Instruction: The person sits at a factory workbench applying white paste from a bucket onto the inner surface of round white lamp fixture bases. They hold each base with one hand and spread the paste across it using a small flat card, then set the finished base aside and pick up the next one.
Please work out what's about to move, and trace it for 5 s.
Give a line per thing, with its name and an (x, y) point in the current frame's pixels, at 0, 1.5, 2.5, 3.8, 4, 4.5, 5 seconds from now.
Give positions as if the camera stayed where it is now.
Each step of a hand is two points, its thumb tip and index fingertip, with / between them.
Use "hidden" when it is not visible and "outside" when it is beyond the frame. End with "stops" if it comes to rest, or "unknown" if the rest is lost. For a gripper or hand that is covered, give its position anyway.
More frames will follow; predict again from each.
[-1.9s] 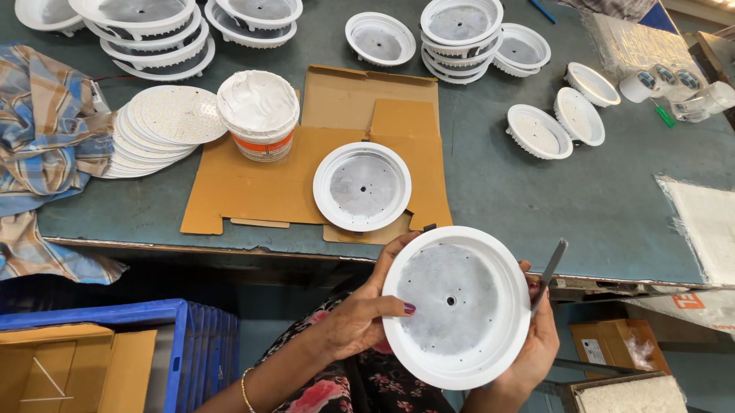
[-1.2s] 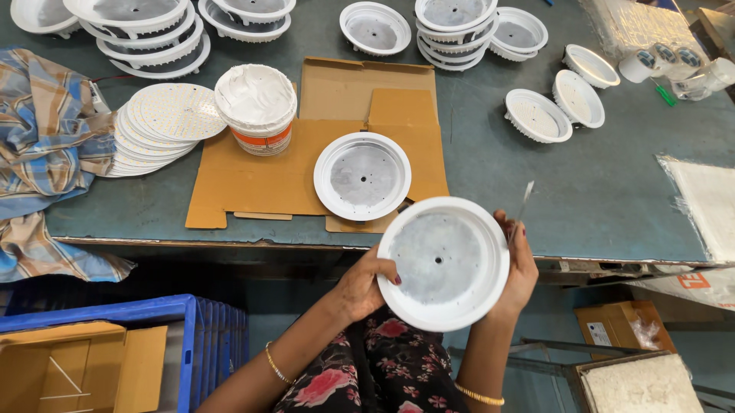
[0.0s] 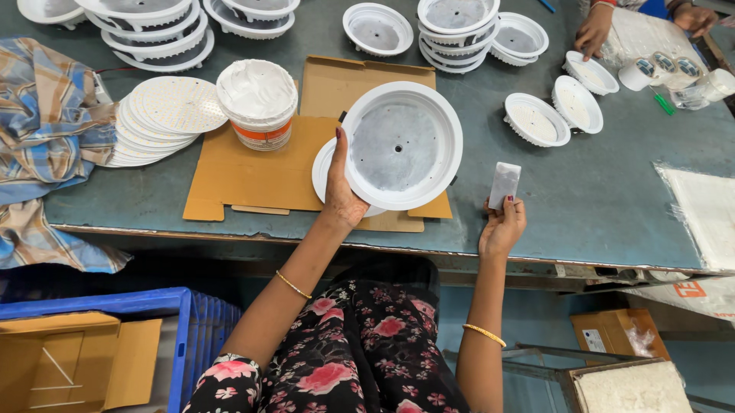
round white lamp base: (401, 146) (400, 171) (380, 209) (380, 216) stops
flat metal scraper card: (504, 186) (496, 188) (470, 213) (470, 213) (469, 214) (463, 219) (470, 224)
left hand: (335, 132)/(372, 123) (335, 164)/(361, 152) (314, 198)/(342, 186) (314, 204)/(341, 193) (315, 199)/(345, 192) (279, 191)/(351, 190) (308, 196)/(350, 184)
right hand: (512, 198)/(504, 201) (504, 199)/(497, 201) (464, 249)/(453, 233) (456, 245)/(451, 246) (455, 246)/(449, 248) (452, 262)/(446, 251) (484, 260)/(465, 254)

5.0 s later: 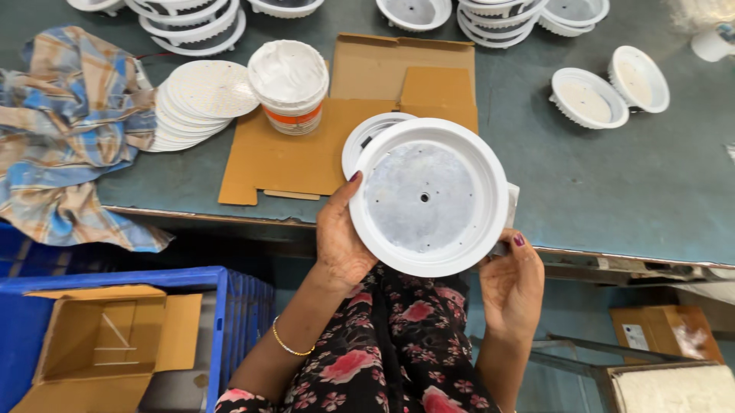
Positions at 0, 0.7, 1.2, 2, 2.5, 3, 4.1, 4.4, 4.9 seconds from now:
round white lamp base: (427, 197) (435, 117) (571, 149) outside (682, 8) (682, 8) hidden hidden hidden
flat metal scraper card: (511, 206) (579, 180) (549, 229) (652, 115) (717, 44) (622, 169) (361, 142) stops
left hand: (354, 177)/(392, 165) (369, 108)/(398, 91) (534, 148)/(541, 131) (479, 249)/(484, 208) (475, 266)/(484, 232) (518, 224)/(524, 211) (341, 162)/(357, 174) stops
right hand: (524, 243)/(505, 236) (585, 185)/(565, 190) (606, 202)/(576, 195) outside outside/(724, 17) (611, 180)/(604, 168) (391, 215)/(407, 201) (389, 205)/(404, 188) (393, 210)/(408, 192)

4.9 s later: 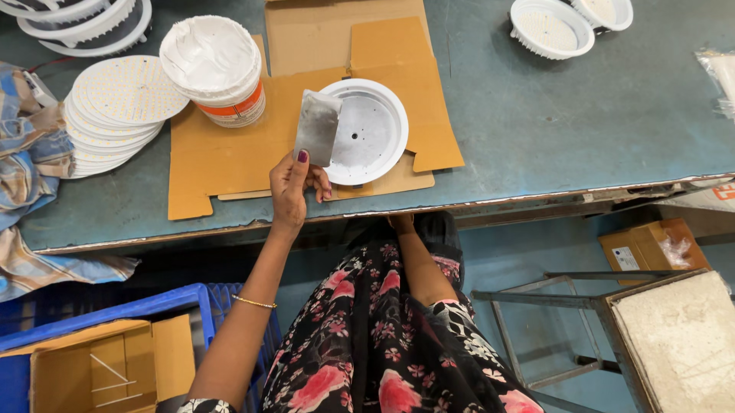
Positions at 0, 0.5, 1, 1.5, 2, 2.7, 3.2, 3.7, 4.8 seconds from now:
right hand: (367, 189)/(377, 169) (368, 191)/(377, 169) (368, 187)/(376, 164) (373, 198)/(378, 178) (377, 200)/(379, 179) (373, 207)/(371, 188) (340, 195)/(344, 169) (338, 213)/(341, 184) (360, 197)/(366, 185)

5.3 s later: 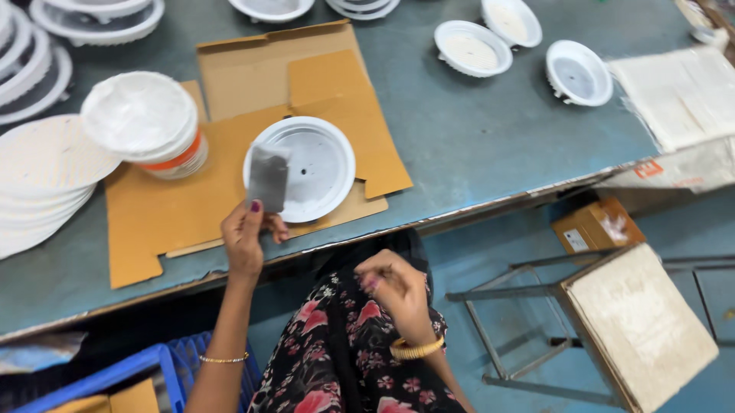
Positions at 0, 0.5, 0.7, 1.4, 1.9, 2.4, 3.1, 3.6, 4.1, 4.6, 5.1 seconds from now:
round white lamp base: (578, 73) (578, 73) (578, 73) (576, 70) (533, 117) (371, 57) (342, 66) stops
flat metal scraper card: (269, 178) (259, 173) (257, 173) (271, 167) (286, 158) (294, 152) (301, 148) (305, 150) (294, 158) (335, 189) (245, 92)
round white lamp base: (302, 169) (302, 169) (302, 169) (302, 169) (302, 169) (302, 169) (302, 169) (302, 169) (302, 169) (302, 169) (325, 159)
left hand: (255, 204)/(275, 214) (246, 198)/(266, 209) (243, 197)/(264, 208) (256, 193)/(274, 200) (269, 187)/(286, 199) (279, 179)/(299, 189) (286, 176)/(303, 188) (290, 175)/(308, 195) (277, 188)/(299, 199) (314, 219)/(338, 231) (293, 148)/(285, 137)
right hand: (374, 282)/(362, 272) (378, 411)/(352, 406) (423, 392)/(395, 385) (530, 82)/(557, 68) (517, 132)/(528, 123) (398, 96)/(401, 94) (376, 265)/(372, 271) (321, 221)/(313, 210) (359, 275)/(360, 267) (342, 213)/(331, 197) (272, 98)/(280, 84)

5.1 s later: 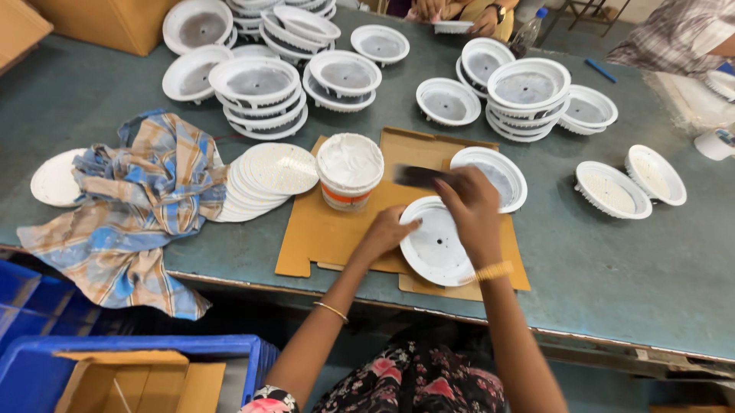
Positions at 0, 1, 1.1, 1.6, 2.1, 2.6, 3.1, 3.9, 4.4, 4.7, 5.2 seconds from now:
flat metal scraper card: (420, 178) (346, 168) (344, 165) (354, 158) (361, 153) (479, 205) (449, 236) stops
left hand: (418, 223)/(412, 212) (422, 216)/(419, 213) (423, 215)/(419, 213) (425, 215)/(421, 214) (424, 215)/(421, 212) (414, 211)/(416, 217) (386, 306)/(398, 313) (402, 261)/(393, 255) (382, 266)/(371, 257) (375, 268)/(361, 256) (373, 274)/(354, 259)
right hand: (438, 188)/(447, 181) (353, 173)/(349, 168) (348, 172)/(339, 161) (351, 156)/(355, 135) (366, 143)/(377, 128) (489, 213)/(501, 201) (460, 254)/(453, 231) (458, 268)/(449, 235) stops

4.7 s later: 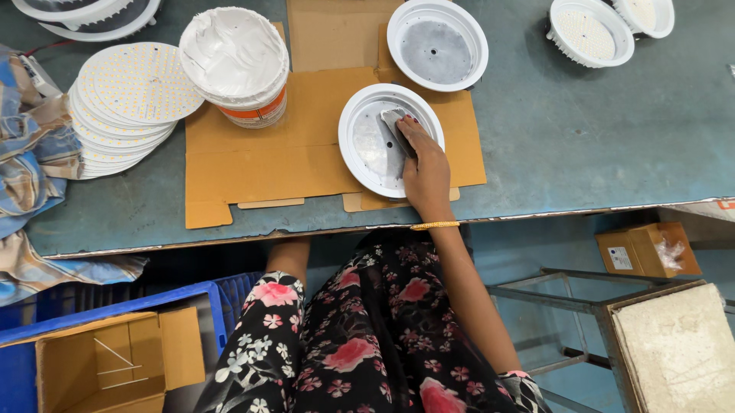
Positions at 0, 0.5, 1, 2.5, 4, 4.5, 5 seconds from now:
flat metal scraper card: (396, 128) (397, 127) (398, 126) (398, 145) (379, 173) (402, 141) (391, 198)
round white lamp base: (389, 141) (389, 141) (389, 141) (389, 129) (392, 147) (391, 151) (395, 167)
left hand: (333, 171)/(315, 160) (331, 178)/(308, 165) (327, 185)/(299, 171) (353, 90)/(374, 91) (369, 97)/(383, 87) (370, 104)/(381, 92) (373, 139)/(378, 116)

